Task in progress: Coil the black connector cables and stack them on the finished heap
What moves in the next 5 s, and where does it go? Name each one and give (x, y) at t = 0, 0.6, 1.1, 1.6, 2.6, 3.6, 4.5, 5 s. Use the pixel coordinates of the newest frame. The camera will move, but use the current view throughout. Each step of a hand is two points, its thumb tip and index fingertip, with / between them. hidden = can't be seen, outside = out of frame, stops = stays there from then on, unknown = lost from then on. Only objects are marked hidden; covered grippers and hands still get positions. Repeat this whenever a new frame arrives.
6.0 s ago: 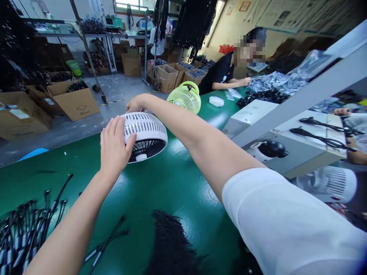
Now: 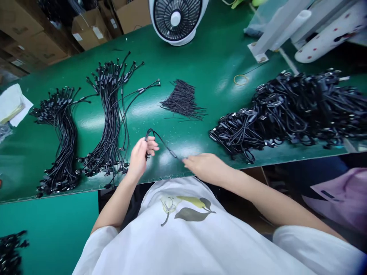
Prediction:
black connector cable: (162, 141) (166, 152) (165, 155) (162, 151) (180, 162) (175, 153) (168, 167) (172, 162)
left hand: (147, 141)/(154, 140) (158, 141)/(160, 153) (161, 146)/(165, 149) (160, 150)/(162, 151) (179, 167)/(183, 175) (177, 154)/(179, 159) (173, 164)/(170, 171) (169, 166)/(168, 170)
right hand: (186, 163)/(187, 163) (180, 133)/(178, 142) (179, 136)/(181, 142) (176, 135)/(176, 143) (182, 131)/(173, 146) (178, 138)/(175, 139) (171, 164)/(173, 162) (172, 139)/(173, 139)

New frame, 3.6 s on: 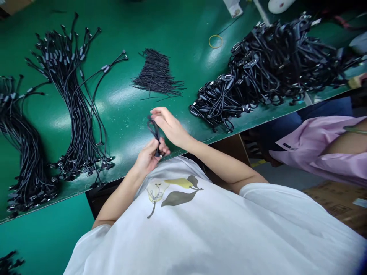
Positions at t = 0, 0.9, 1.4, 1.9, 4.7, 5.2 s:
black connector cable: (156, 137) (152, 153) (156, 147) (137, 134) (151, 129) (147, 132)
left hand: (158, 138)/(161, 143) (155, 149)/(154, 157) (153, 152)/(154, 156) (140, 139)/(144, 140) unknown
right hand: (155, 120)/(152, 122) (153, 150)/(157, 147) (152, 123)/(154, 123) (165, 86)/(164, 87) (153, 127)/(155, 132) (156, 138)/(159, 141)

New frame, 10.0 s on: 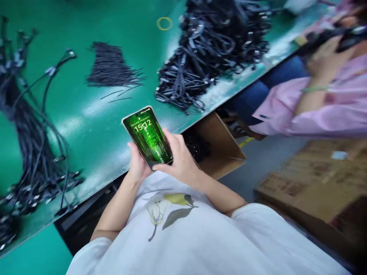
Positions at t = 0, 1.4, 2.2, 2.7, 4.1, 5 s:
left hand: (128, 138)/(159, 130) (125, 137)/(145, 127) (125, 135)/(145, 127) (126, 134)/(148, 127) stops
right hand: (151, 168)/(162, 129) (145, 146)/(149, 118) (155, 136)/(149, 121) (156, 139)/(150, 120) (155, 145)/(151, 120) (157, 141)/(152, 121)

